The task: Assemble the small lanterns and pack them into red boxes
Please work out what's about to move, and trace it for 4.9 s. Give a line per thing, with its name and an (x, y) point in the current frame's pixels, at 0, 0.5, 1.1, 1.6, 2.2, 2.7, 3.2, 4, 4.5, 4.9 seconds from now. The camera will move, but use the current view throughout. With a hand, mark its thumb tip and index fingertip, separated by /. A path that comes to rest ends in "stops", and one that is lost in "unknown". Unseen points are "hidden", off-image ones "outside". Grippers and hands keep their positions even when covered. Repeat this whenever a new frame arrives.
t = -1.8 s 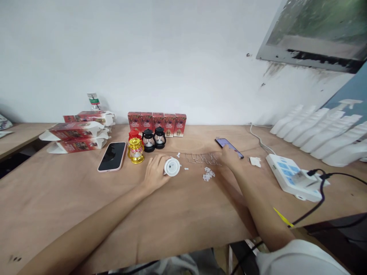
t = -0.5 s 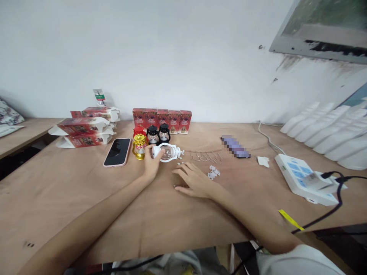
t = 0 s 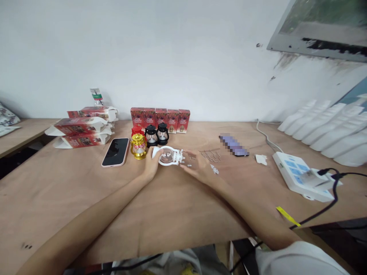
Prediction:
white mini lantern: (167, 157) (169, 158) (170, 157) (168, 152) (179, 158) (180, 160) (216, 139) stops
red cardboard box: (80, 126) (80, 126) (80, 126) (80, 126) (80, 126) (80, 126) (80, 126) (64, 126) (97, 129) (132, 132)
left hand: (163, 149)/(159, 151) (166, 151)/(162, 152) (164, 150)/(163, 151) (161, 146)/(163, 148) (180, 169)/(175, 153) (175, 176)/(175, 149) (132, 124)/(135, 115) (104, 130)/(97, 128) unknown
right hand: (182, 166)/(183, 152) (180, 168)/(181, 154) (180, 168)/(182, 152) (187, 157)/(187, 153) (187, 166)/(184, 166) (177, 168)/(185, 147) (208, 141)/(219, 136) (212, 142)/(220, 137) (221, 140)/(228, 134) (191, 159)/(192, 147)

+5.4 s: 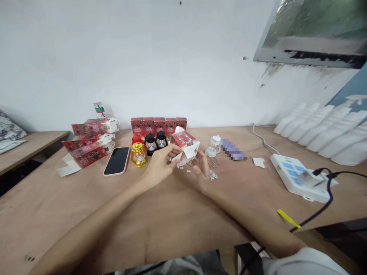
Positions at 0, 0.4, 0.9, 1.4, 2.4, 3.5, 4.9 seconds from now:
red cardboard box: (185, 144) (181, 142) (182, 140) (184, 140) (181, 148) (161, 165) (161, 166)
left hand: (178, 159)/(182, 154) (173, 162)/(181, 165) (175, 157)/(183, 155) (185, 167)/(190, 163) (186, 167)/(192, 166) (189, 171)/(184, 157) (191, 179)/(188, 167)
right hand: (193, 166)/(194, 149) (188, 165)/(193, 150) (187, 166)/(194, 152) (188, 163)/(197, 146) (183, 171)/(192, 158) (194, 169)/(184, 166) (186, 175)/(183, 157)

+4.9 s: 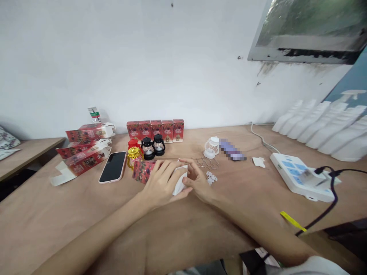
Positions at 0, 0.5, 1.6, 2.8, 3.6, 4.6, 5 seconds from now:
white mini lantern: (212, 147) (212, 147) (190, 156) (181, 169) hidden hidden hidden
red cardboard box: (156, 174) (171, 162) (177, 179) (182, 177) (178, 176) (179, 175) (191, 164)
left hand: (189, 185)/(186, 173) (176, 165)/(161, 132) (182, 186)/(166, 166) (180, 187)/(177, 164) (179, 180)/(167, 157) (180, 182)/(174, 166) (185, 195)/(183, 176)
right hand: (183, 181)/(180, 162) (176, 190)/(169, 186) (199, 154)/(189, 123) (195, 152)/(181, 151) (174, 165)/(165, 151) (179, 182)/(164, 154) (194, 167)/(184, 149)

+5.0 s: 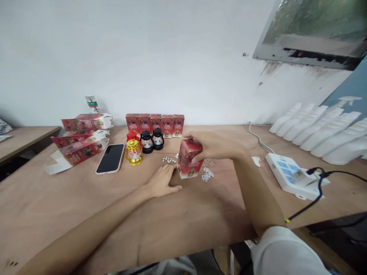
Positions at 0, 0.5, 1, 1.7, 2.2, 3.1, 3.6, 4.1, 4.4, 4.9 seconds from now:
red cardboard box: (190, 158) (191, 130) stops
black mini lantern: (158, 139) (158, 139) (158, 139) (168, 145) (180, 153) (177, 164) stops
left hand: (181, 189)/(180, 171) (179, 193)/(182, 173) (179, 198)/(183, 175) (176, 194)/(179, 183) (163, 162)/(162, 161) (177, 158)/(175, 160) (176, 155)/(175, 154) (162, 162)/(164, 160) (159, 156)/(159, 159) (178, 162)/(174, 163)
right hand: (192, 162)/(183, 144) (190, 131)/(190, 120) (159, 135)/(155, 121) (172, 151)/(174, 146) (173, 163)/(174, 155) (171, 170)/(174, 159) stops

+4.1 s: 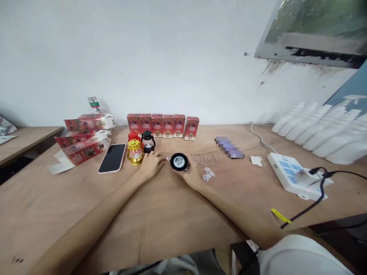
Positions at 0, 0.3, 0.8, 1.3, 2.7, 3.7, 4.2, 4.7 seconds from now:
left hand: (163, 162)/(165, 160) (160, 156)/(160, 158) (179, 161)/(175, 163) (165, 160)/(165, 158) (178, 161)/(177, 161) (182, 174)/(177, 158) (180, 173)/(173, 160) (180, 176)/(175, 162)
right hand: (173, 168)/(177, 158) (174, 168)/(177, 160) (174, 169)/(175, 159) (175, 168)/(178, 158) (176, 169)/(174, 161) (177, 172)/(177, 156) (207, 170)/(205, 167) (205, 166)/(202, 168)

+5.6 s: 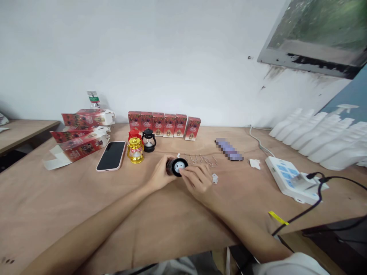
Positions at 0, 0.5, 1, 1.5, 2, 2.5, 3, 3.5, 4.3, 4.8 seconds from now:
black mini lantern: (178, 167) (178, 168) (177, 168) (170, 156) (165, 155) (178, 163) (181, 166) stops
left hand: (179, 176)/(175, 161) (178, 172)/(176, 160) (175, 169)/(176, 158) (175, 163)/(166, 153) (172, 159)/(165, 151) (175, 168)/(176, 154) (180, 173)/(180, 157) (180, 173)/(180, 157) (179, 172)/(180, 157) (175, 169)/(178, 156)
right hand: (184, 172)/(177, 172) (178, 178)/(178, 171) (180, 177)/(182, 170) (193, 164)/(190, 163) (187, 171)/(184, 174) (193, 164)/(194, 163) (192, 167)/(192, 161) stops

